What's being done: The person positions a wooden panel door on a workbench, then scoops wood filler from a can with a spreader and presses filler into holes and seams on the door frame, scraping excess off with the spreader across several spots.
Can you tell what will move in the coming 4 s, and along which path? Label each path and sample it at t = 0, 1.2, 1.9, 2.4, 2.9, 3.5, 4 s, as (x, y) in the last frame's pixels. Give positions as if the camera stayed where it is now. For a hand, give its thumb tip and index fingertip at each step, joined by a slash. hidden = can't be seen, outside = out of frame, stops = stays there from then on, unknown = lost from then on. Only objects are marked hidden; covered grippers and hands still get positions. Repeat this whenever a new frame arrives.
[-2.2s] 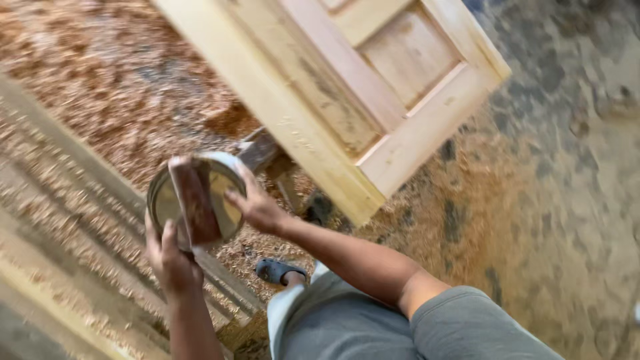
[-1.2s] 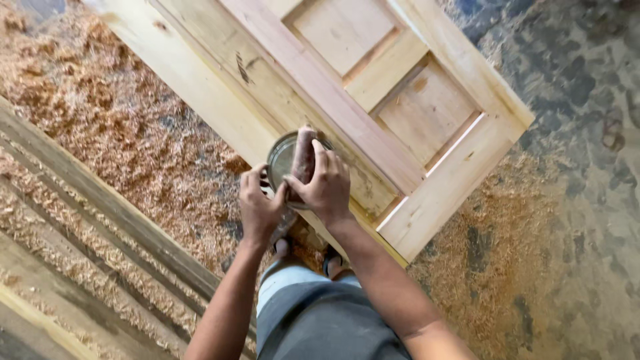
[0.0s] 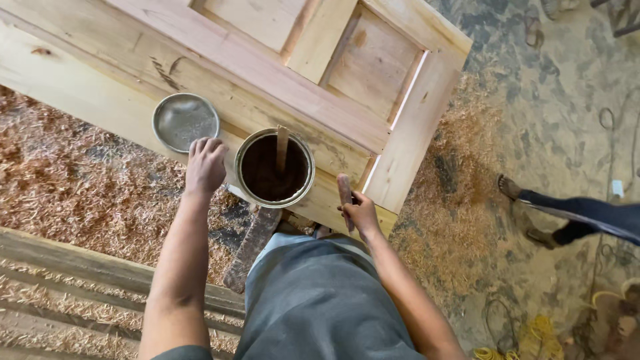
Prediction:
reddish-brown hardener tube: (345, 199) (318, 160) (309, 171) stops
larger dark metal spreader: hidden hidden outside outside outside (268, 316) (328, 230)
smaller dark metal spreader: hidden hidden hidden hidden hidden (290, 280) (385, 224)
left hand: (221, 146)/(227, 138) (262, 276)/(267, 272) (271, 338)/(284, 323) outside outside (272, 306)/(276, 301) (328, 226)/(326, 224)
right hand: (342, 202)/(340, 190) (310, 167)/(310, 147) (282, 170)/(281, 156) (280, 284)/(275, 265) (261, 316)/(256, 295) (290, 287)/(292, 271) (385, 221)/(386, 213)

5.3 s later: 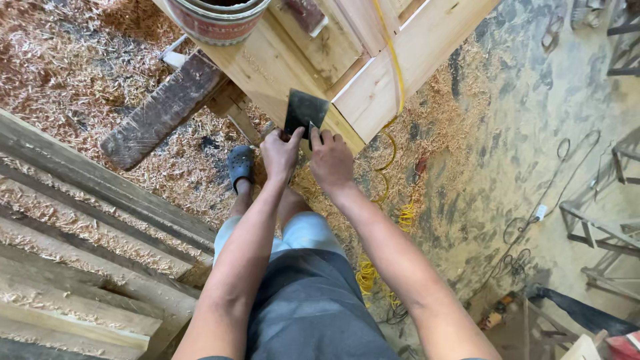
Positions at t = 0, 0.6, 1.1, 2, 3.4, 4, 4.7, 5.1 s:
larger dark metal spreader: (305, 114) (305, 124) (304, 127) (299, 129) (285, 134) (288, 135) (301, 132) (302, 131)
smaller dark metal spreader: (313, 131) (321, 129) (322, 119) (312, 139) (297, 118) (292, 131) (318, 137) (302, 137)
left hand: (305, 121)/(291, 133) (301, 130)/(300, 144) (304, 135)/(302, 150) (294, 134)/(295, 148) (292, 136)/(287, 132) (289, 136)/(282, 133) (314, 158)/(306, 139) (301, 140)/(294, 146)
right hand: (315, 144)/(313, 120) (315, 151)/(316, 123) (310, 140)/(320, 120) (315, 143)/(313, 122) (295, 137)/(291, 114) (296, 140)/(291, 115) (318, 152)/(322, 134) (300, 147)/(301, 131)

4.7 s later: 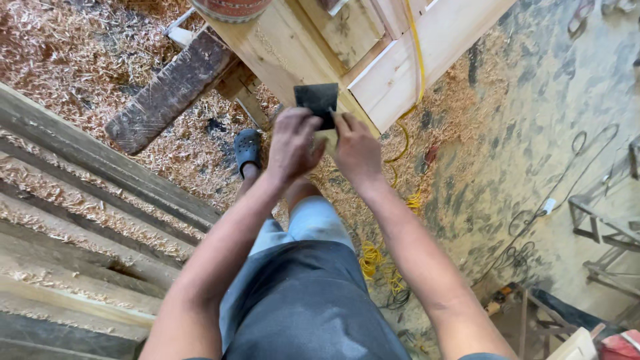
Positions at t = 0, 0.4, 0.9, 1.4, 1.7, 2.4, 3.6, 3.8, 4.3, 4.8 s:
larger dark metal spreader: (316, 105) (316, 105) (316, 105) (317, 105) (317, 107) (313, 109) (311, 117) stops
smaller dark metal spreader: (333, 113) (316, 113) (308, 126) (308, 115) (307, 124) (303, 124) (321, 130) (324, 114) (326, 120) (331, 122)
left hand: (329, 135)/(321, 114) (314, 116)/(306, 122) (310, 117)/(312, 116) (311, 114)/(309, 119) (312, 115)/(316, 115) (308, 116)/(312, 112) (315, 121)/(315, 130) stops
right hand: (332, 129)/(337, 110) (314, 123)/(315, 106) (309, 129)/(300, 107) (308, 126)/(301, 99) (309, 131)/(305, 112) (307, 122)/(303, 102) (328, 144)/(327, 124) (322, 134)/(324, 119) (326, 133)/(324, 121) (334, 132)/(332, 125)

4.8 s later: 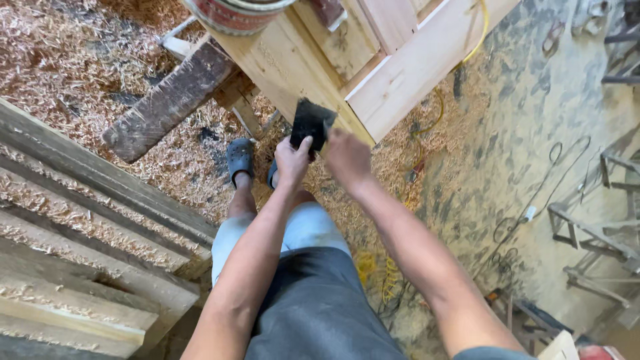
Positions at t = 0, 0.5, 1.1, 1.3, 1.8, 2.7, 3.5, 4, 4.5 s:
larger dark metal spreader: (311, 124) (312, 125) (313, 124) (313, 125) (313, 125) (313, 124) (312, 125) (313, 129) (303, 143)
left hand: (313, 129)/(310, 134) (314, 128)/(312, 134) (315, 128)/(314, 133) (316, 129)/(315, 136) (315, 127)/(315, 133) (316, 129)/(313, 137) (316, 128)/(315, 136) (316, 135)/(314, 146) (306, 146)/(309, 143)

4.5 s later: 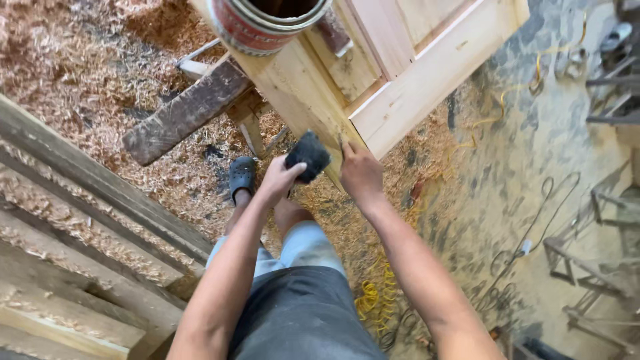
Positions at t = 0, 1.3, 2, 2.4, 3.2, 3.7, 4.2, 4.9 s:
larger dark metal spreader: (308, 157) (320, 146) (306, 167) (282, 192) (191, 171) (228, 188) (213, 152) (166, 84)
smaller dark metal spreader: (341, 142) (352, 159) (316, 133) (331, 167) (359, 137) (352, 109) (352, 157) (325, 115)
left hand: (311, 160)/(314, 158) (310, 167)/(317, 144) (313, 164)/(310, 170) (274, 193)/(279, 175) (169, 168)/(181, 165) (209, 179)/(219, 174) (235, 148)/(233, 142) (164, 99)/(165, 78)
right hand: (345, 156)/(340, 143) (350, 159)/(351, 147) (319, 132)/(321, 128) (327, 156)/(320, 150) (356, 148)/(350, 138) (326, 114)/(331, 113) (354, 153)/(338, 149) (340, 63)/(353, 37)

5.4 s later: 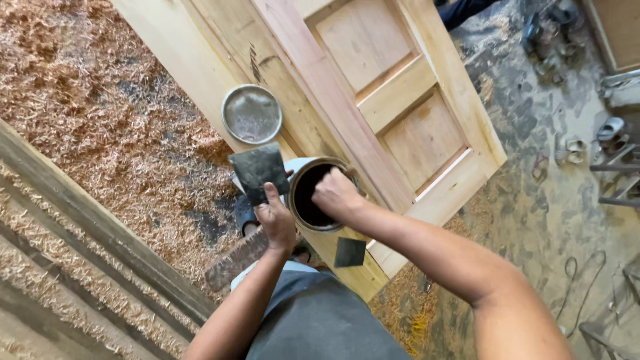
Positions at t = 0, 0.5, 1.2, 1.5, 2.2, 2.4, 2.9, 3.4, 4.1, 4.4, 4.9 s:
larger dark metal spreader: (260, 173) (269, 162) (274, 187) (306, 193) (313, 203) (313, 206) (314, 201) (309, 194) (235, 166) (213, 156) (228, 128)
wooden stirring stick: (345, 177) (328, 190) (384, 199) (376, 203) (388, 193) (400, 192) (391, 199) (380, 201) (372, 179) (369, 170) hidden
left hand: (269, 184)/(287, 193) (278, 172)/(292, 180) (260, 186)/(269, 184) (284, 190)/(294, 191) (293, 196)/(306, 193) (295, 199)/(307, 198) (292, 194)/(304, 186) (288, 185)/(298, 182) (222, 176)/(232, 165) (204, 164)/(208, 147) (213, 123)/(224, 113)
right hand: (325, 196)/(330, 199) (332, 200)/(330, 197) (413, 210)/(407, 197) (405, 214)/(402, 204) (413, 201)/(400, 182) (413, 198)/(413, 178) (411, 210)/(399, 196) (404, 214)/(396, 201) (359, 192)/(364, 195) (353, 176)/(357, 182) (291, 120)/(286, 117)

